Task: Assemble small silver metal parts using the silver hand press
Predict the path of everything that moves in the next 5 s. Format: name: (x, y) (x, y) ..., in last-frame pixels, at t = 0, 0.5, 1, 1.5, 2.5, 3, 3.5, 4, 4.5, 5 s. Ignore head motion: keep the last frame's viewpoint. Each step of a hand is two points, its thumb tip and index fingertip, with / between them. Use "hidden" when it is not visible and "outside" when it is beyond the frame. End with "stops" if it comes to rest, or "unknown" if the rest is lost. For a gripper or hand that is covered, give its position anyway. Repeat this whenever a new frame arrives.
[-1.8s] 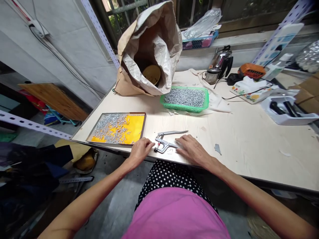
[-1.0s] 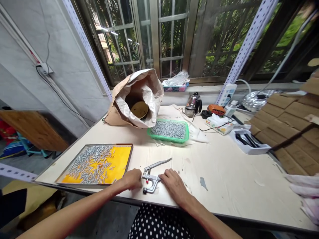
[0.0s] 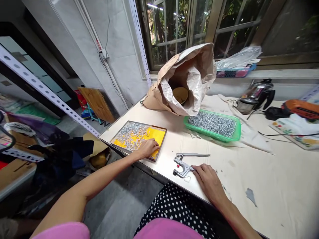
small silver metal pin: hidden (159, 145) (177, 165) (178, 168) (178, 171) (178, 174) (180, 175) stops
left hand: (157, 147)/(157, 148) (159, 147)/(160, 148) (180, 165)/(177, 166) (183, 168)/(176, 169) (182, 174)/(175, 173) (181, 176)/(175, 176) (180, 175)/(177, 177) (203, 191)/(206, 195) (201, 187)/(203, 190) (184, 173)/(179, 175)
right hand: (194, 171)/(192, 168) (194, 170)/(192, 168) (197, 171)/(195, 173) (197, 169)/(195, 171) (197, 160)/(193, 154) (192, 149)/(190, 150) (195, 151)/(192, 152) (199, 154)/(196, 155) (200, 154)/(198, 152) (199, 174)/(199, 176)

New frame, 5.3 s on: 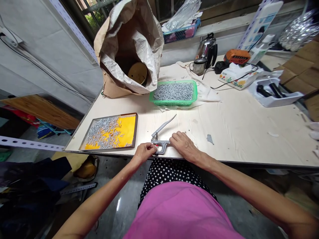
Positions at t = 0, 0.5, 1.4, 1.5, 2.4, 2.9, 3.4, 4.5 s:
silver hand press pliers: (162, 141) (163, 142) (163, 142) (163, 142) (171, 138) (170, 138) (161, 142) (163, 142)
small silver metal pin: (157, 148) (157, 149) (157, 149) (157, 149) hidden hidden (156, 147) (151, 84)
left hand: (158, 149)/(156, 152) (158, 151)/(154, 152) (159, 150)/(154, 152) (159, 150)/(154, 152) (171, 145)/(170, 135) (170, 144)/(170, 135) (156, 147)/(152, 150) (150, 86)/(149, 85)
right hand: (172, 142)/(172, 144) (171, 142)/(172, 143) (173, 147)/(166, 126) (173, 146)/(166, 126) (176, 145)/(174, 135) (174, 145)/(173, 136) (167, 146)/(167, 144) (172, 142)/(171, 144)

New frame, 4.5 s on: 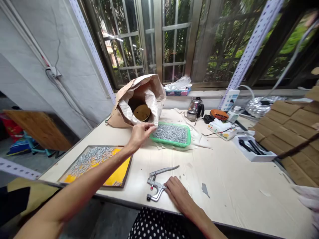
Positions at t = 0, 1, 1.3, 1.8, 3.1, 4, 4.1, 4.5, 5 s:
silver hand press pliers: (158, 185) (158, 184) (157, 186) (158, 186) (159, 187) (168, 181) (169, 181) (168, 182) (156, 182)
small silver metal pin: hidden hidden (143, 182) (151, 193) (151, 195) hidden hidden hidden hidden
left hand: (155, 128)/(154, 127) (116, 166)/(116, 167) (142, 182)/(141, 184) (151, 193)/(150, 196) (156, 196)/(148, 198) (169, 191)/(170, 176) (169, 191)/(170, 175) (168, 185)/(167, 182) (179, 207)/(177, 187)
right hand: (167, 187)/(166, 189) (166, 188)/(165, 190) (165, 189)/(165, 188) (166, 188)/(166, 190) (168, 195)/(167, 168) (171, 192)/(170, 177) (172, 191)/(171, 176) (171, 185)/(173, 183) (176, 172)/(175, 170)

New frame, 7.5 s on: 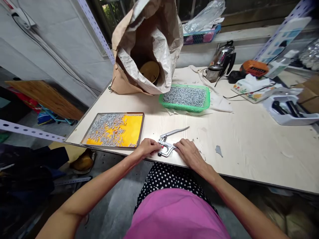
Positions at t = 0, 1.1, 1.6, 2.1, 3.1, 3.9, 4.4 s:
silver hand press pliers: (168, 145) (168, 145) (169, 145) (177, 143) (166, 144) (162, 148) (166, 146)
left hand: (164, 145)/(158, 151) (166, 152)/(159, 152) (165, 151)/(158, 154) (180, 152)/(181, 138) (192, 167)/(191, 150) (129, 138)/(131, 138) (123, 130)/(124, 132)
right hand: (176, 148)/(175, 147) (179, 153)/(178, 130) (179, 150)/(180, 137) (181, 152)/(181, 140) (183, 130)/(183, 128) (156, 153)/(155, 155) (187, 95)/(186, 89)

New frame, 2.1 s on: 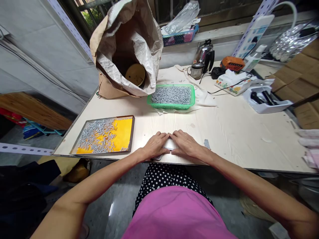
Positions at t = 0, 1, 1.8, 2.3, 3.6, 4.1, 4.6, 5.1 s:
silver hand press pliers: (168, 142) (157, 144) (153, 149) (156, 147) stops
small silver metal pin: hidden hidden hidden hidden (132, 137) (151, 151) (151, 153) (151, 154)
left hand: (171, 150)/(171, 137) (183, 164)/(181, 148) (119, 143)/(121, 143) (113, 136)/(115, 138) (130, 139)/(132, 139) (153, 150)/(149, 156) (156, 153)/(149, 156) (155, 154)/(149, 158)
right hand: (172, 151)/(171, 139) (172, 129)/(172, 127) (147, 155)/(147, 156) (171, 95)/(169, 89) (163, 147)/(162, 146) (164, 146)/(163, 145) (164, 148)/(162, 144) (167, 149)/(161, 130)

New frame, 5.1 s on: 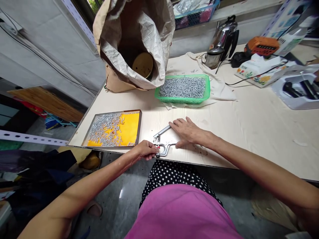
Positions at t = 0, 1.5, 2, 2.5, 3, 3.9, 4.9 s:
silver hand press pliers: (164, 144) (174, 135) (163, 140) (158, 144) (164, 142) stops
small silver metal pin: hidden hidden hidden hidden hidden (125, 129) (119, 139)
left hand: (162, 151)/(156, 154) (178, 145)/(177, 133) (191, 161)/(188, 143) (144, 151)/(144, 151) (118, 139)/(120, 140) (125, 127)/(124, 128) (118, 134)/(119, 143)
right hand: (175, 146)/(169, 126) (180, 134)/(178, 126) (170, 127)/(168, 125) (151, 146)/(151, 147) (182, 86)/(185, 81) (124, 130)/(128, 131) (123, 139)/(123, 142)

